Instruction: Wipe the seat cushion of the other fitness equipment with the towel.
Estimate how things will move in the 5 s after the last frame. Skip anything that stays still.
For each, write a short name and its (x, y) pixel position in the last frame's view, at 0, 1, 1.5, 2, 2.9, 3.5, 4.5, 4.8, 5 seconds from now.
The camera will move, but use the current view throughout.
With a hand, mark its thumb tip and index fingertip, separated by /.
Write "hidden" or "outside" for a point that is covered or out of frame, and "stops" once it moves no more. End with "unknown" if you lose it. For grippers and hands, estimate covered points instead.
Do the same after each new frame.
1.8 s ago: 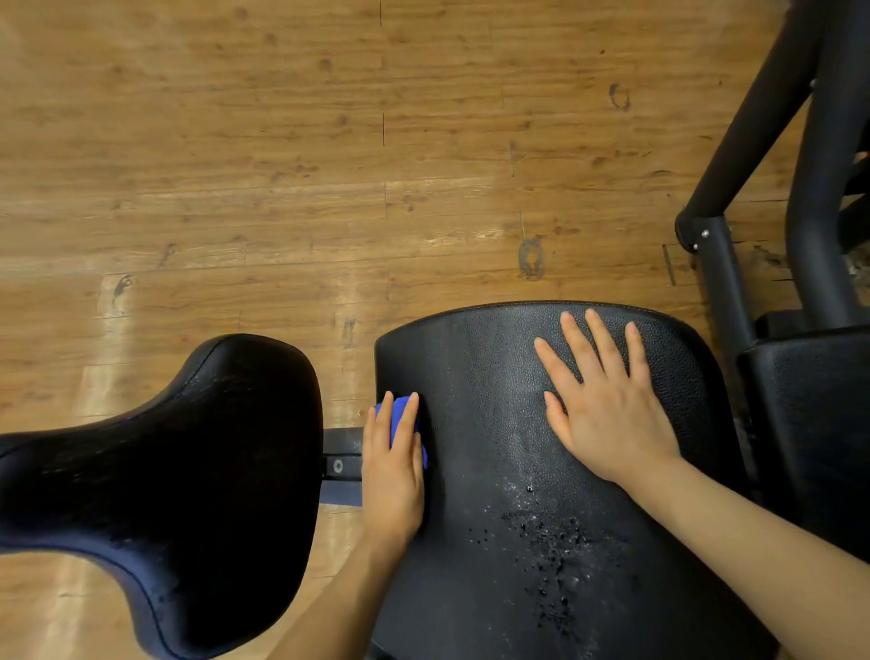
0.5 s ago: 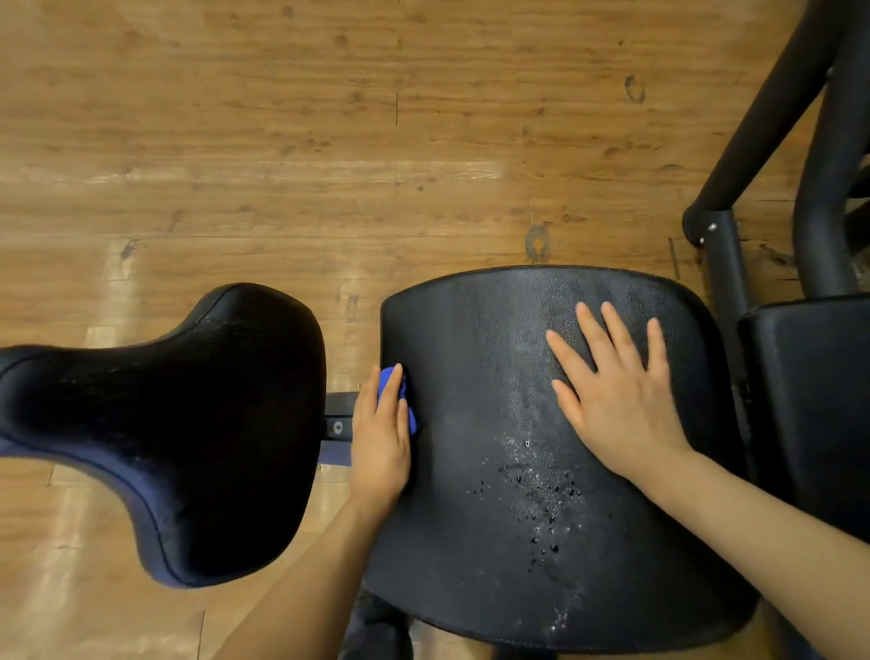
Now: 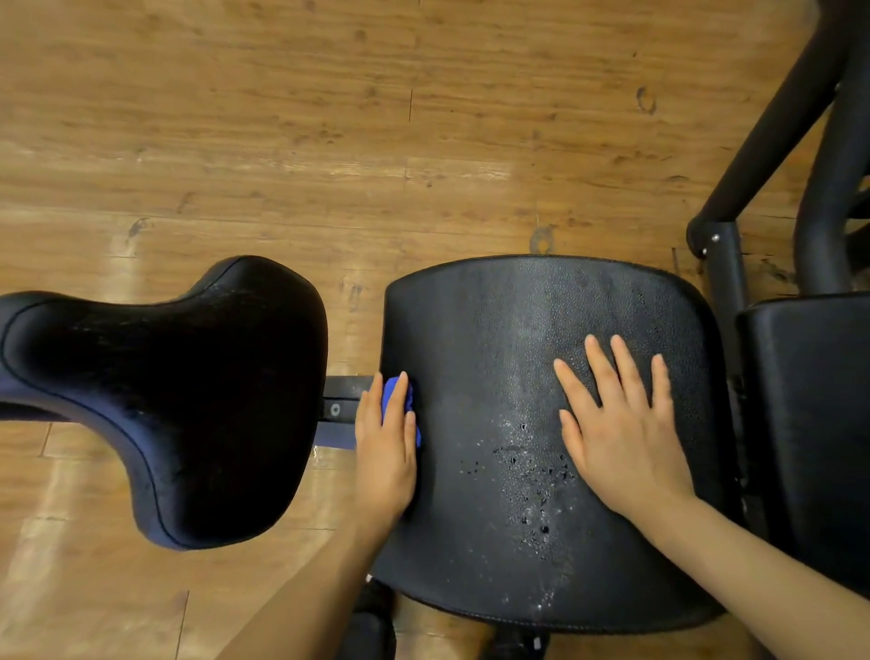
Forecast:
blue towel: (398, 411) (407, 409) (421, 381) (424, 409) (439, 440) (456, 374) (468, 394) (467, 419) (474, 365)
left hand: (405, 411)/(402, 373) (423, 408)/(422, 369) (435, 384)/(431, 348) (441, 410)/(439, 374) (455, 443)/(454, 405) (473, 379)/(468, 347) (491, 402)/(483, 369) (488, 426)/(479, 390) (493, 366)/(483, 336)

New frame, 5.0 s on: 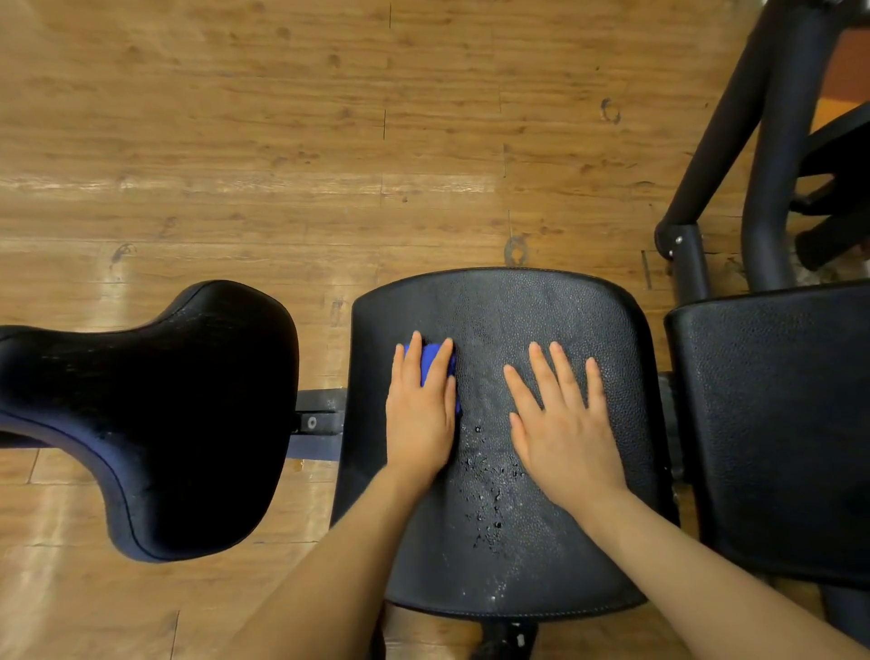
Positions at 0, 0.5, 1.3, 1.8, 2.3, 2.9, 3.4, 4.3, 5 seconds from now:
blue towel: (432, 374) (434, 423) (449, 370) (457, 413) (474, 355) (482, 375) (493, 397) (415, 411) (389, 477)
left hand: (448, 374)/(442, 346) (455, 436)/(449, 397) (470, 378)/(454, 351) (481, 428)/(473, 388) (497, 364)/(487, 327) (504, 386)/(494, 348) (516, 414)/(509, 372) (423, 421)/(426, 376) (396, 483)/(399, 443)
right hand: (518, 413)/(520, 369) (518, 413)/(518, 368) (518, 412)/(519, 366) (535, 410)/(533, 361) (545, 402)/(546, 354) (546, 403)/(547, 355) (546, 402)/(546, 356) (536, 415)/(547, 376) (475, 489)/(488, 438)

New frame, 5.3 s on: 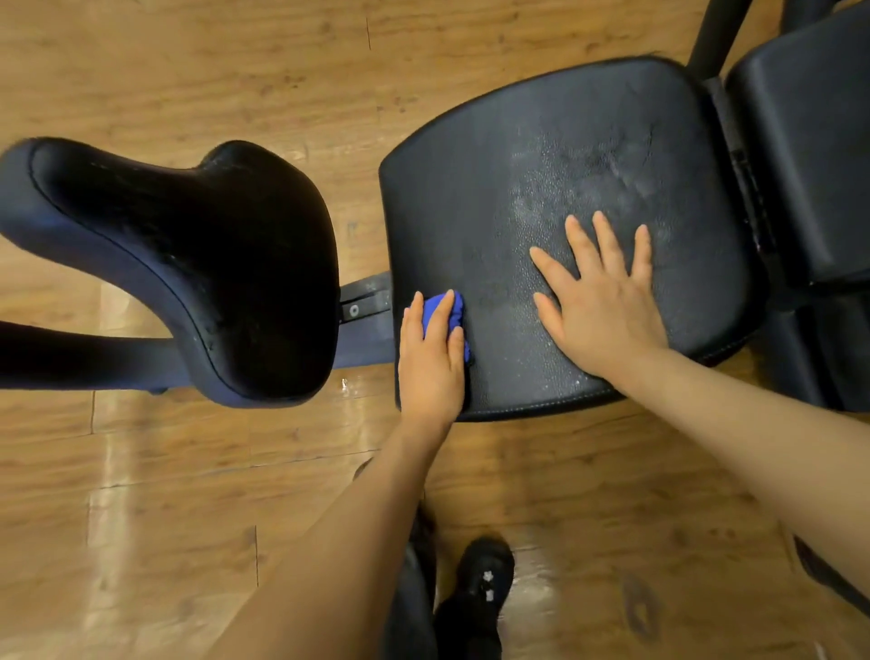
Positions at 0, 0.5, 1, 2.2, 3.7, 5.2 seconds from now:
blue towel: (444, 323) (429, 331) (416, 347) (424, 381) (456, 263) (473, 367)
left hand: (452, 326)/(446, 294) (435, 327)/(431, 293) (424, 347)/(423, 311) (437, 381)/(439, 345) (467, 264)/(460, 232) (486, 372)/(488, 334)

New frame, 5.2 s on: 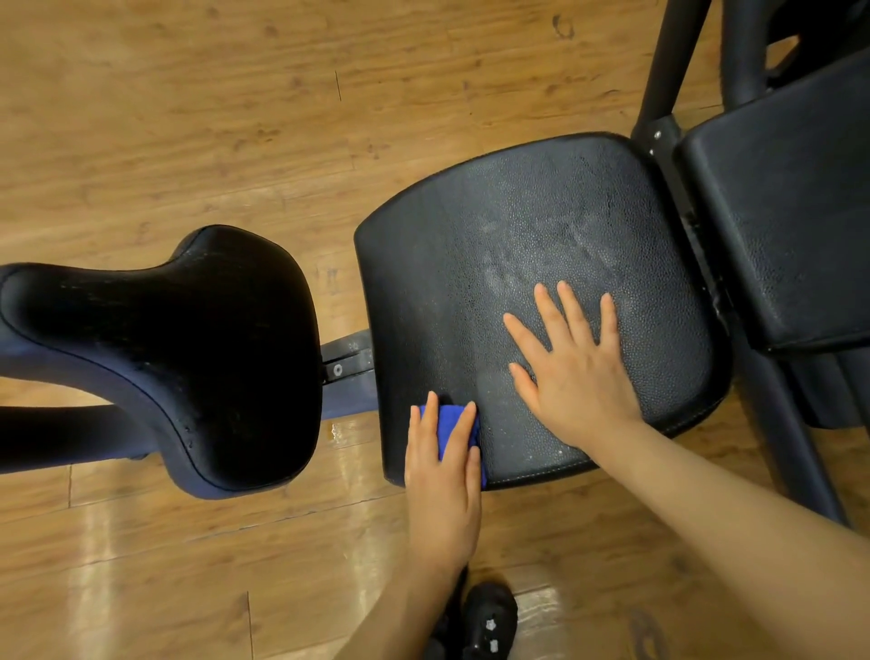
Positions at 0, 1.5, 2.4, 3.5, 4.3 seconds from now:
blue towel: (457, 438) (463, 323) (488, 369) (503, 354) (535, 421)
left hand: (470, 444)/(469, 402) (471, 323)/(465, 287) (504, 367)/(493, 335) (525, 353)/(509, 318) (564, 434)/(549, 391)
right hand: (517, 362)/(517, 315) (519, 361)/(520, 314) (580, 331)/(571, 293) stops

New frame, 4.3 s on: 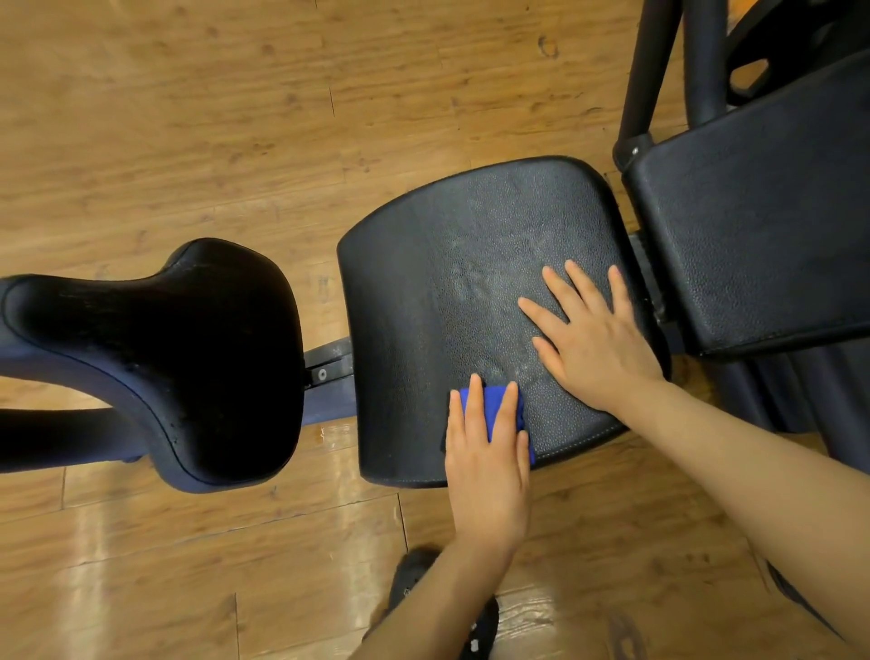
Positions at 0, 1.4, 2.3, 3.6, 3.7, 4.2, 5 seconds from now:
blue towel: (493, 420) (508, 416) (520, 327) (562, 306) (563, 331) (566, 306) (574, 351)
left hand: (521, 433)/(510, 394) (485, 391)/(475, 353) (432, 375)/(420, 339) stops
right hand: (537, 337)/(531, 302) (540, 339)/(534, 309) (506, 361)/(508, 319) (534, 333)/(531, 298) (534, 358)/(533, 321) (535, 344)/(544, 299) (543, 377)/(546, 337)

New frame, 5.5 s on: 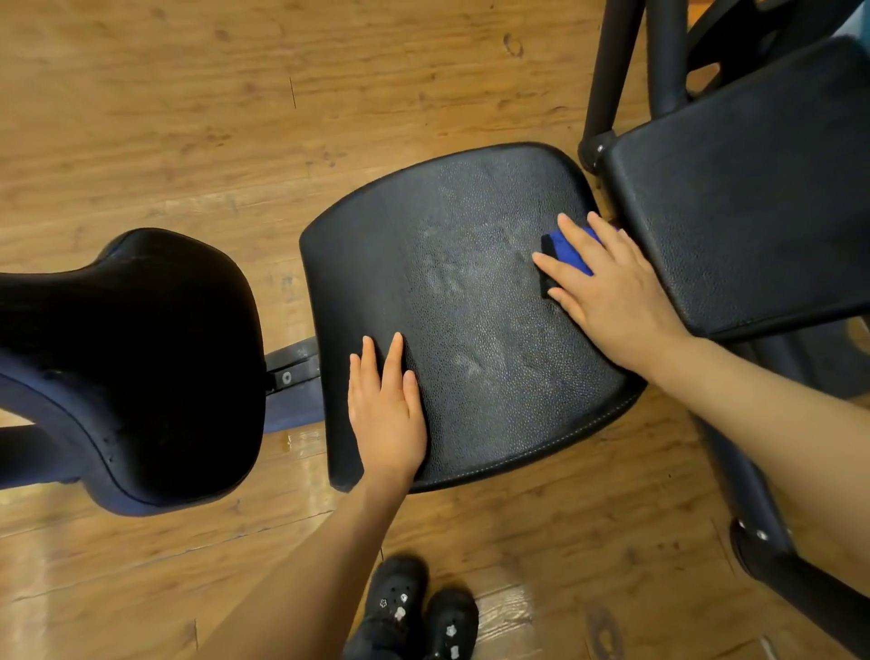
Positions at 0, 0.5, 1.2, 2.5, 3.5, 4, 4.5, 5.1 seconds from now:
blue towel: (572, 259) (591, 303) (567, 294) (619, 343) (613, 455) (656, 421) (629, 394) (612, 416)
left hand: (406, 371)/(391, 338) (406, 371)/(391, 337) (405, 372)/(390, 336) (488, 330)/(479, 270) (531, 349)/(567, 320) (553, 358)/(594, 330) stops
right hand: (552, 286)/(545, 256) (571, 331)/(562, 299) (542, 325)/(535, 287) (585, 356)/(616, 305) (599, 435)/(649, 430) (649, 400)/(691, 408) (618, 374)/(665, 368) (606, 396)/(657, 400)

